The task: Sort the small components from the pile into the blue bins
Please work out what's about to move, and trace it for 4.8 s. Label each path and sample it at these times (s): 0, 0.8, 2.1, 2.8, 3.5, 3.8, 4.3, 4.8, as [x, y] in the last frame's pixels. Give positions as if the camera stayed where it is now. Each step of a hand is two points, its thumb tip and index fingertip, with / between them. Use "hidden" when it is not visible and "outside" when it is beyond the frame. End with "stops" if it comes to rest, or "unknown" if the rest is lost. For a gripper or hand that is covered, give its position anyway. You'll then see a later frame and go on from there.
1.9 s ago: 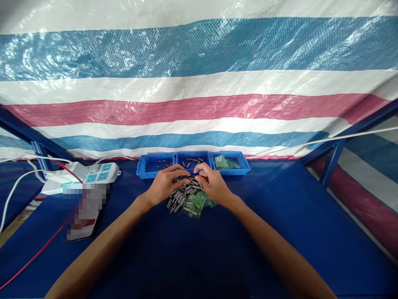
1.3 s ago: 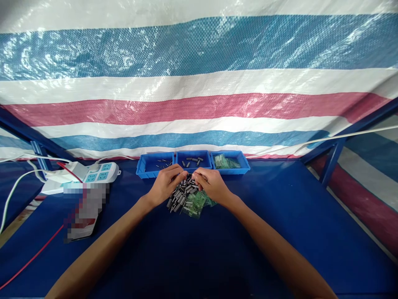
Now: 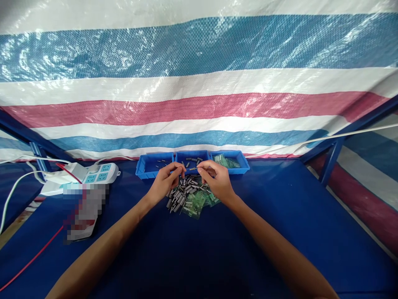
left hand: [183, 168]/[185, 172] [184, 168]/[183, 176] [184, 169]/[184, 175] [184, 168]/[183, 176] [182, 170]/[181, 167] [179, 175]/[177, 179] [183, 174]/[184, 173] [191, 179]/[191, 180]

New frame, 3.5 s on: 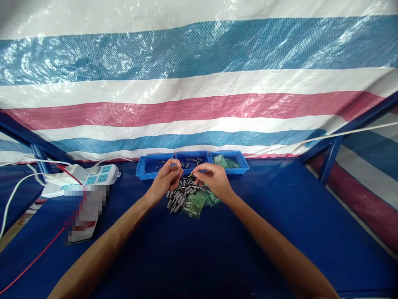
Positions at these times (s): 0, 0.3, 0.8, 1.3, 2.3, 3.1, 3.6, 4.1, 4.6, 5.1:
left hand: [182, 170]/[181, 167] [179, 175]/[177, 179] [183, 174]/[184, 174] [191, 179]/[190, 180] [188, 179]/[193, 174] [185, 174]/[188, 171] [185, 173]/[188, 172] [186, 176]/[190, 175] [188, 179]/[193, 175] [187, 179]/[191, 179]
right hand: [194, 172]/[193, 174] [193, 173]/[192, 174] [193, 174]/[193, 174] [193, 173]/[192, 175] [191, 177]/[193, 189] [191, 187]/[186, 189] [191, 195]/[195, 188] [191, 196]/[192, 187] [193, 194]/[189, 188] [194, 192]/[187, 190]

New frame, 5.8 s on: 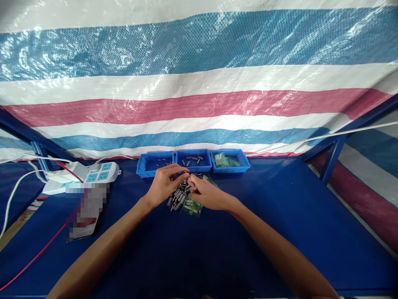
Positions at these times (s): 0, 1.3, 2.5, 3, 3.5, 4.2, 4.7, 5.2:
small thin capacitor with wire leads: [190, 174] [190, 174] [194, 172] [188, 174] [186, 165] [187, 169] [185, 168] [174, 158]
left hand: [189, 174]/[190, 172] [188, 175]/[189, 176] [190, 177]/[192, 168] [186, 172]/[179, 185] [180, 164]/[186, 164] [185, 168]/[187, 162] [184, 165]/[184, 168] [175, 157]/[176, 158]
right hand: [191, 195]/[194, 189] [194, 188]/[191, 184] [198, 182]/[196, 175] [191, 177]/[191, 183] [193, 172]/[201, 185] [190, 172]/[190, 176] [189, 168]/[191, 175] [188, 171]/[198, 178]

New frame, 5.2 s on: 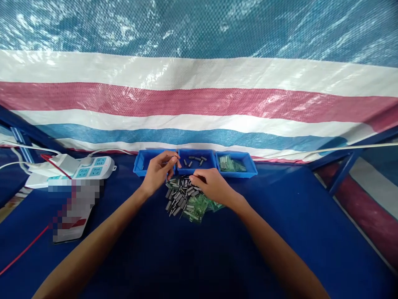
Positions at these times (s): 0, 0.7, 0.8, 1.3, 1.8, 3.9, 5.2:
black and silver cylindrical capacitor: hidden hidden hidden hidden [197, 183] hidden [195, 173]
left hand: [178, 158]/[179, 158] [165, 154]/[167, 154] [165, 154]/[167, 154] [165, 156]/[165, 155] [161, 153]/[163, 148] [191, 176]/[191, 171] [185, 165]/[189, 163]
right hand: [191, 175]/[203, 185] [202, 183]/[204, 188] [199, 188]/[201, 190] [198, 194]/[195, 194] [193, 189]/[193, 189] [212, 188]/[212, 195] [195, 173]/[199, 177]

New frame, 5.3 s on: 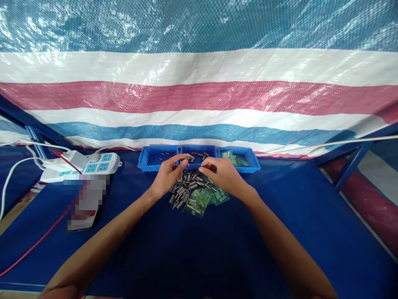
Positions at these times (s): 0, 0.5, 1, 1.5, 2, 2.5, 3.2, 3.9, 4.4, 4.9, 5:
black and silver cylindrical capacitor: [201, 167] [195, 169] [195, 166] [194, 169] [194, 171] [197, 169] [196, 170] [196, 170] [195, 168] stops
left hand: [189, 161]/[192, 159] [192, 167]/[192, 163] [190, 162]/[192, 164] [192, 164]/[192, 171] [192, 164]/[192, 171] [187, 170]/[189, 173] [185, 170]/[189, 174] [187, 165]/[190, 170] [194, 168]/[195, 170] [193, 165]/[194, 169] [190, 164]/[193, 168]

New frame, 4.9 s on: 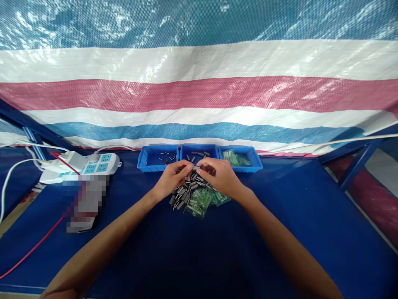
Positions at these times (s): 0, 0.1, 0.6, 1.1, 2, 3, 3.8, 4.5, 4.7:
left hand: [193, 166]/[194, 169] [190, 165]/[193, 168] [183, 173]/[185, 174] [184, 170]/[185, 171] [194, 169]/[191, 169] [195, 174]/[191, 172] [195, 174]/[190, 172] [192, 167]/[191, 167] [192, 165]/[192, 170]
right hand: [198, 170]/[197, 169] [199, 168]/[199, 167] [200, 166]/[200, 167] [203, 161]/[198, 163] [200, 166]/[197, 164] [200, 167]/[198, 165] [200, 168]/[198, 165] [198, 170]/[196, 168] [195, 173]/[196, 170]

